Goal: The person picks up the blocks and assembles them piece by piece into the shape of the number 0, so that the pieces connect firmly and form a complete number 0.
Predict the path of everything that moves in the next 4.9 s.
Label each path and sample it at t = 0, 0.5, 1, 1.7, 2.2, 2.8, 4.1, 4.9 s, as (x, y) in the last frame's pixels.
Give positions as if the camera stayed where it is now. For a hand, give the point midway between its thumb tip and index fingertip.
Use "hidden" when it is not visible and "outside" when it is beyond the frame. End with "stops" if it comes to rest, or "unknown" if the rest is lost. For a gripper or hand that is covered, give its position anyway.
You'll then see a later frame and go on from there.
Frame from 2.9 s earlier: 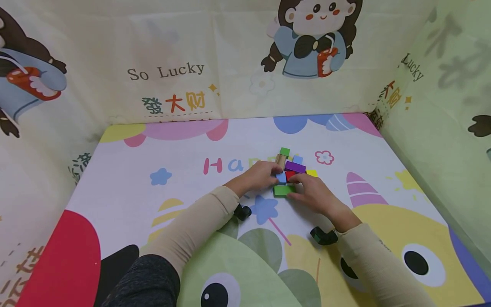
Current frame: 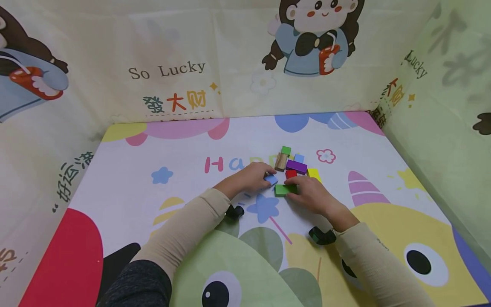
long green block: (285, 190) (286, 192) (286, 194) (285, 198) (286, 200) (286, 203) (287, 207) (287, 209)
light blue cube block: (272, 180) (271, 182) (269, 183) (269, 187) (269, 188) (270, 191) (270, 196) (272, 199)
left hand: (274, 180) (273, 181) (272, 184) (271, 187) (271, 190) (273, 192) (275, 198) (275, 201)
right hand: (287, 191) (287, 193) (287, 196) (286, 199) (287, 202) (288, 205) (288, 208) (288, 210)

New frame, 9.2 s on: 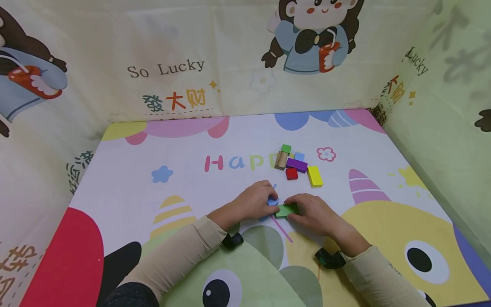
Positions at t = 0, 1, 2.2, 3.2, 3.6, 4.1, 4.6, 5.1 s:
right hand: (288, 212) (296, 183) (293, 176) stops

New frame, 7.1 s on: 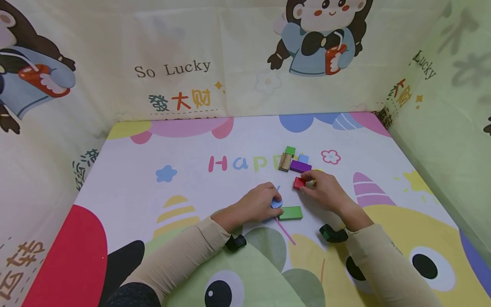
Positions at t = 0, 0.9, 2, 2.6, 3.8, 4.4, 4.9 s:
red cube block: (299, 183) (301, 190) (300, 196) (300, 199) stops
right hand: (302, 184) (303, 191) (304, 198) (303, 200) stops

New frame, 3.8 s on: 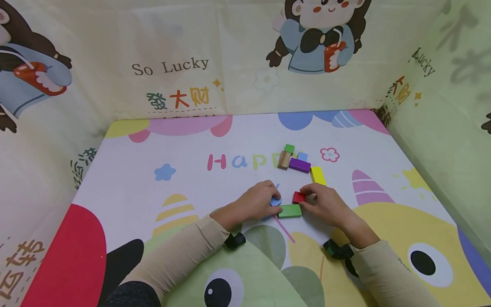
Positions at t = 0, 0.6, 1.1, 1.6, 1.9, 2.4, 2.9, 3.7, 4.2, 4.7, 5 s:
right hand: (302, 200) (303, 200) (303, 201) (301, 205) (300, 206) (300, 204) (301, 203) (312, 189) (318, 184) (321, 179) (320, 178)

